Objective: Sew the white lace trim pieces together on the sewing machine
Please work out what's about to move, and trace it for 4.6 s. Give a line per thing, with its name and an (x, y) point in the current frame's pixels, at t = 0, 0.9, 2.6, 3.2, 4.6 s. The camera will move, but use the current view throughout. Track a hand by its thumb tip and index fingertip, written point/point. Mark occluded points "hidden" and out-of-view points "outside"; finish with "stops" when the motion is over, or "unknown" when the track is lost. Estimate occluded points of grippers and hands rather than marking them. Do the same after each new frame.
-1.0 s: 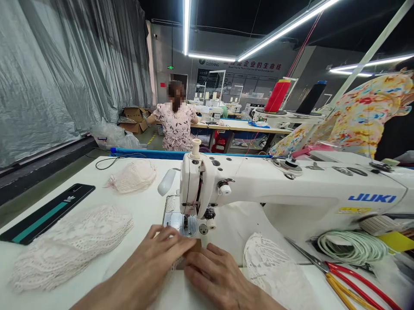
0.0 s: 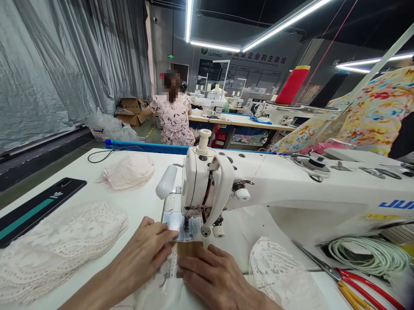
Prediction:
white lace and mesh piece: (163, 282) (177, 271) (167, 224) (165, 219) (157, 231)
left hand: (168, 241)/(179, 237) (178, 235)/(186, 235) (185, 237)/(188, 232) (184, 245)/(190, 242) (134, 242)/(139, 263)
right hand: (189, 276)/(187, 280) (200, 261)/(199, 267) (194, 289)/(190, 249) (196, 285)/(191, 251) outside/(174, 263)

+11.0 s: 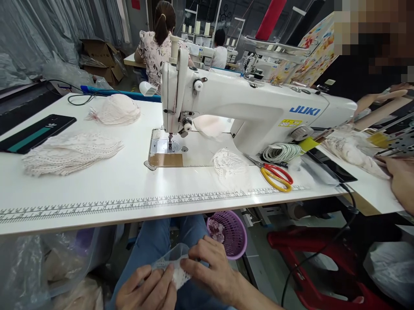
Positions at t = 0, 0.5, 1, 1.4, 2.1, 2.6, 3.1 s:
white lace and mesh piece: (171, 267) (170, 268) (169, 268) (169, 281) (164, 282) (163, 281) (164, 285)
right hand: (191, 263)/(183, 264) (178, 280)/(180, 265) (180, 291)/(184, 275) (189, 306)/(183, 285) (184, 286)/(174, 280) (177, 283)/(173, 281) (191, 293)/(176, 285)

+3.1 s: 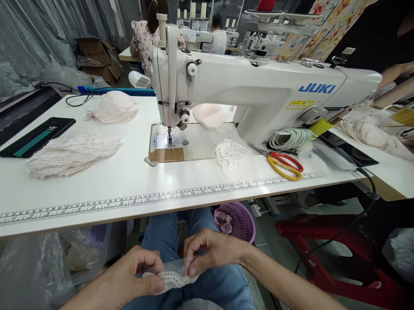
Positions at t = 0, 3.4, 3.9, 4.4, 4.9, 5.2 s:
white lace and mesh piece: (171, 277) (197, 171) (180, 161) (181, 146) (182, 142) (176, 139)
left hand: (170, 281)/(159, 285) (172, 167)/(173, 174) (167, 156)/(175, 162) (169, 141)/(175, 146) (165, 139)/(176, 138) (169, 141)/(176, 144)
right hand: (197, 286)/(183, 278) (188, 163)/(188, 164) (179, 161)/(180, 152) (183, 141)/(181, 138) (183, 137)/(184, 140) (177, 153)/(179, 150)

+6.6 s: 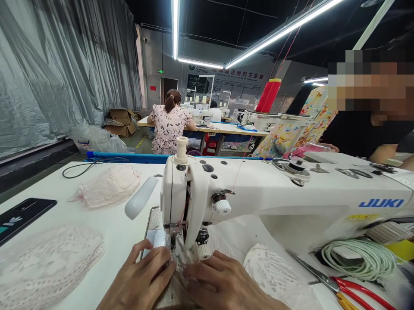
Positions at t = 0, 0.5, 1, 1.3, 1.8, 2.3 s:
white lace and mesh piece: (185, 257) (183, 255) (181, 254) (178, 251) outside hidden
left hand: (167, 277)/(179, 264) (160, 274)/(177, 265) (161, 266)/(176, 258) (160, 266)/(171, 255) outside/(163, 283) unknown
right hand: (190, 297)/(189, 291) (188, 293)/(189, 291) (189, 309)/(182, 281) outside/(181, 273) outside unknown

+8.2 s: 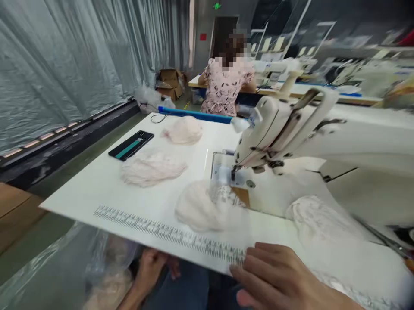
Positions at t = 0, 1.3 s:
left hand: (176, 247)/(180, 244) outside
right hand: (231, 293)/(230, 284) outside

